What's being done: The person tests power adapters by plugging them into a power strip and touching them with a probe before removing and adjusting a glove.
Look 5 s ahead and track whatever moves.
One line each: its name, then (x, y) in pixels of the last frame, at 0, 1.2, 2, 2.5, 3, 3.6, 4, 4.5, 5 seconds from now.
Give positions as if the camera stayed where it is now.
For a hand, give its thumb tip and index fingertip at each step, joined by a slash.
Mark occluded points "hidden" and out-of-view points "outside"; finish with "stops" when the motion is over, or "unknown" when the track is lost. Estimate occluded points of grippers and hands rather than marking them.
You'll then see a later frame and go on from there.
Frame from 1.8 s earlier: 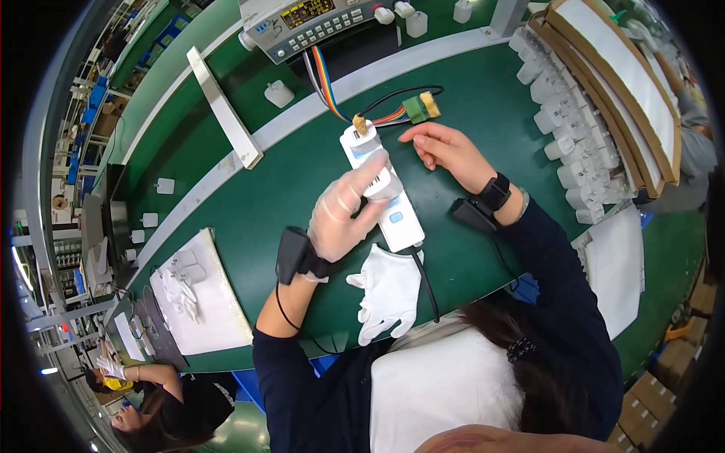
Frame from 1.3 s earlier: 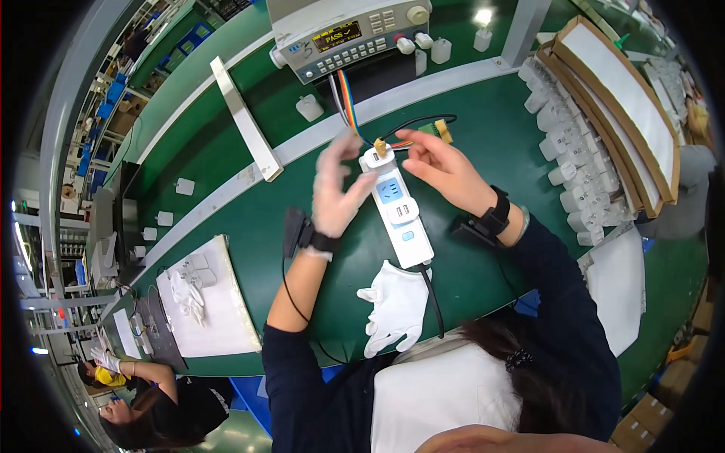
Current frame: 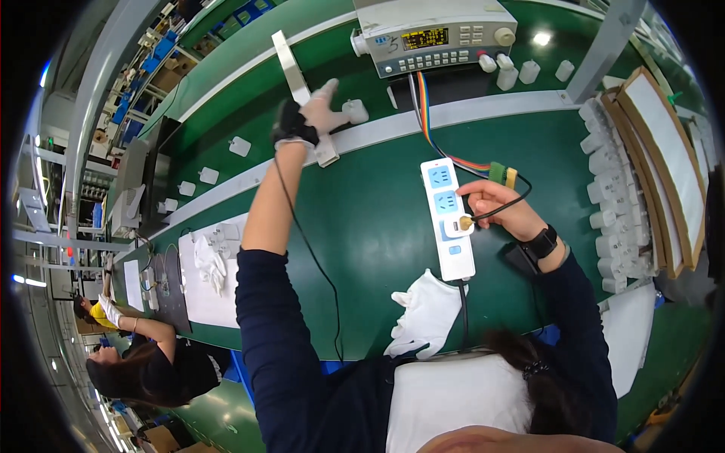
white USB power adapter: (457, 228) (457, 228) (457, 225) (457, 227) (391, 158) (377, 100) stops
white USB power adapter: (239, 146) (453, 170) (446, 170) stops
white USB power adapter: (208, 176) (208, 176) (208, 176) (208, 176) (208, 176) (208, 176) (260, 148) (465, 215) (459, 227)
yellow test probe with black cable: (466, 222) (466, 222) (467, 148) (457, 150) (453, 160) stops
left hand: (336, 111)/(330, 89) (439, 184)/(450, 154) (456, 242)/(469, 211) (455, 242)/(467, 212) (400, 174)/(396, 136) (311, 104)/(308, 95) (270, 146)/(264, 135) (453, 240)/(458, 196) (431, 195)/(420, 152)
right hand: (474, 206)/(458, 193) (470, 197)/(456, 194) (468, 157)/(455, 154) (456, 159)/(449, 155) (470, 182)/(458, 165) (480, 178)/(468, 166) (478, 175)/(465, 168) (472, 174)/(458, 171) (462, 176)/(454, 160)

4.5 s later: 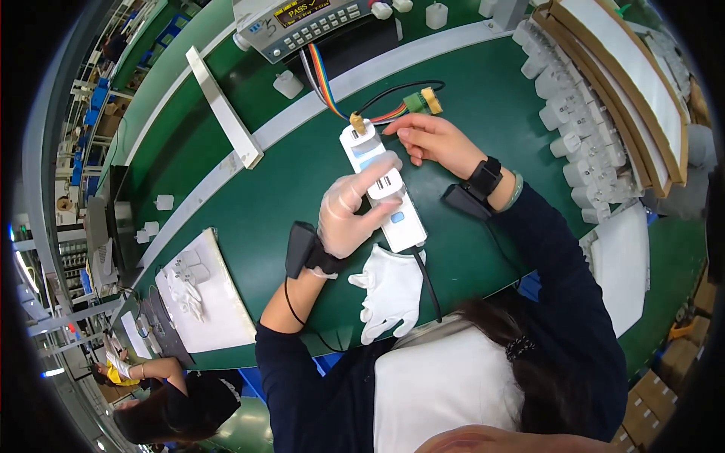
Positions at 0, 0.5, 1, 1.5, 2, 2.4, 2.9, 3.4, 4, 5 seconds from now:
white USB power adapter: (360, 135) (360, 135) (362, 135) (314, 114) (269, 91) stops
white USB power adapter: (384, 183) (391, 195) (391, 195) (391, 195) (391, 195) (391, 195) (391, 195) (391, 195) (394, 196) (274, 92)
white USB power adapter: (164, 203) (164, 203) (164, 203) (164, 203) (164, 203) (223, 170) (330, 128) (366, 136) stops
white USB power adapter: (151, 229) (151, 229) (151, 229) (151, 229) (151, 229) (151, 229) (151, 229) (151, 229) (151, 229) (167, 182)
yellow test probe with black cable: (358, 123) (358, 123) (393, 139) (397, 187) (396, 189) (396, 189) (396, 189) (396, 189) (369, 116) (365, 123)
left hand: (396, 208)/(388, 161) (360, 167)/(337, 126) (374, 150)/(363, 117) (337, 128)/(316, 96) (253, 99)/(246, 83) (191, 177)/(184, 167) (340, 138)/(329, 95) (367, 171)/(359, 130) (397, 208)/(403, 177) (193, 159)/(184, 164)
right hand: (401, 133)/(387, 133) (387, 138)/(375, 124) (396, 144)/(385, 145) (399, 196)/(390, 187) (413, 145)/(399, 149) (413, 140)/(400, 148) (405, 142)/(394, 149) (409, 163)/(395, 161) (374, 127)/(370, 124) (415, 132)/(405, 123)

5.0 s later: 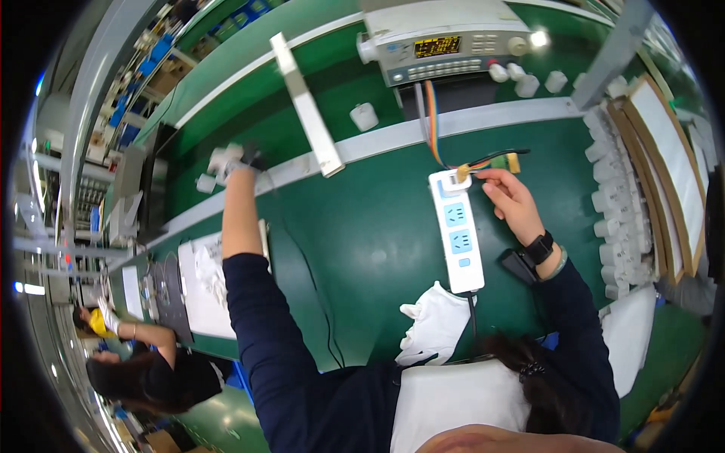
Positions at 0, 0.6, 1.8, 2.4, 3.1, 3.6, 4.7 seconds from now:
white USB power adapter: (455, 183) (455, 183) (447, 179) (411, 140) (518, 99) stops
white USB power adapter: (220, 162) (402, 181) (460, 237) stops
white USB power adapter: (205, 182) (205, 182) (205, 182) (205, 182) (301, 147) (358, 132) (447, 184)
yellow test probe with black cable: (462, 173) (462, 173) (478, 148) (472, 231) (461, 230) (461, 230) (471, 176)
left hand: (254, 149)/(242, 151) (399, 195)/(398, 159) (451, 191)/(450, 162) (414, 146)/(399, 109) (234, 153)/(229, 153) (359, 148)/(352, 113) (461, 252)/(474, 222)
right hand: (486, 187)/(478, 176) (481, 183)/(474, 173) (477, 168)/(465, 156) (474, 242)/(464, 229) (481, 196)/(468, 197) (486, 192)/(472, 196) (473, 186)/(460, 182)

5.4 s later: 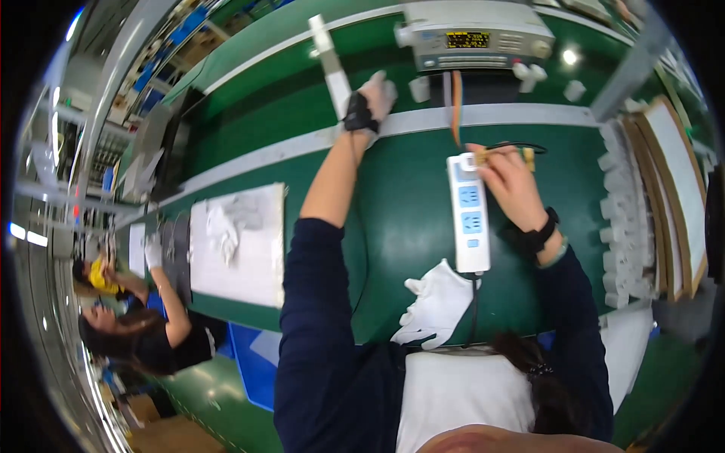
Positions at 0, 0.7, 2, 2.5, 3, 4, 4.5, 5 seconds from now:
white USB power adapter: (519, 160) (555, 92) stops
white USB power adapter: (468, 165) (468, 165) (468, 165) (469, 161) (436, 117) (394, 91) stops
white USB power adapter: hidden hidden (253, 199) (253, 199) (253, 199) (388, 164) (472, 149) (479, 163)
yellow test probe with black cable: (480, 159) (483, 154) (483, 154) (495, 138) (491, 206) (489, 213) stops
left hand: (392, 95)/(377, 78) (247, 226)/(248, 212) (466, 235)/(486, 204) (475, 176)/(473, 149) (451, 136)/(436, 100) (255, 193)/(256, 182) (467, 163)/(470, 128) (458, 194)/(461, 157)
right hand: (484, 168)/(479, 155) (520, 178)/(508, 174) (510, 181)/(498, 179) (484, 150)/(478, 138) (488, 216)/(488, 209) (501, 183)/(482, 187) (495, 185)/(476, 191) (499, 211)/(486, 202)

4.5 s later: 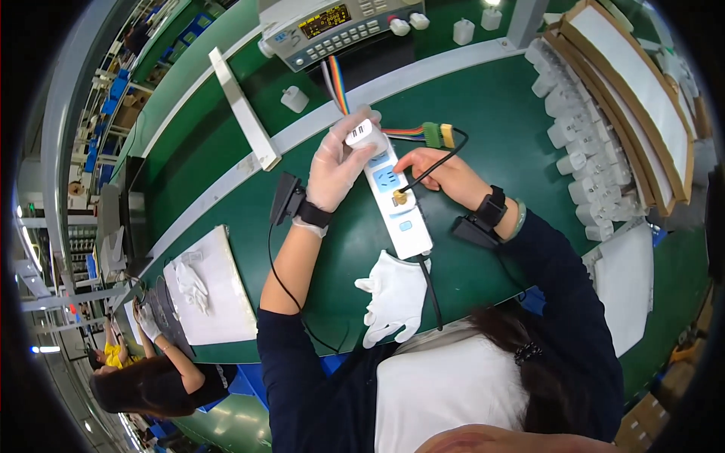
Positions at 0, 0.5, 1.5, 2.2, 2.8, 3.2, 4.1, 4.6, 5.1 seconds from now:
white USB power adapter: (398, 202) (398, 202) (296, 110) (311, 95) (311, 95) (311, 95) hidden hidden hidden
white USB power adapter: (362, 136) (376, 147) (376, 147) (376, 147) (376, 147) (376, 147) (379, 146) (287, 108) (292, 92)
white USB power adapter: hidden (191, 258) (191, 258) (257, 226) (358, 185) (403, 205) stops
yellow test probe with black cable: (400, 197) (400, 197) (379, 126) (376, 135) (376, 135) (376, 135) (413, 190) (406, 197) (406, 197)
left hand: (373, 148)/(367, 111) (375, 183)/(363, 146) (304, 112)/(289, 89) (203, 217)/(204, 219) (355, 200)/(347, 165) (403, 221)/(405, 185) (393, 155)/(387, 127) (299, 108)/(275, 84) (301, 105)/(277, 80)
right hand: (413, 158)/(398, 171) (420, 188)/(404, 182) (384, 135)/(380, 131) (424, 141)/(412, 133) (420, 138)/(407, 138) (418, 151)/(408, 148) (416, 201)/(411, 197) (421, 191)/(401, 179) (429, 155)/(415, 159)

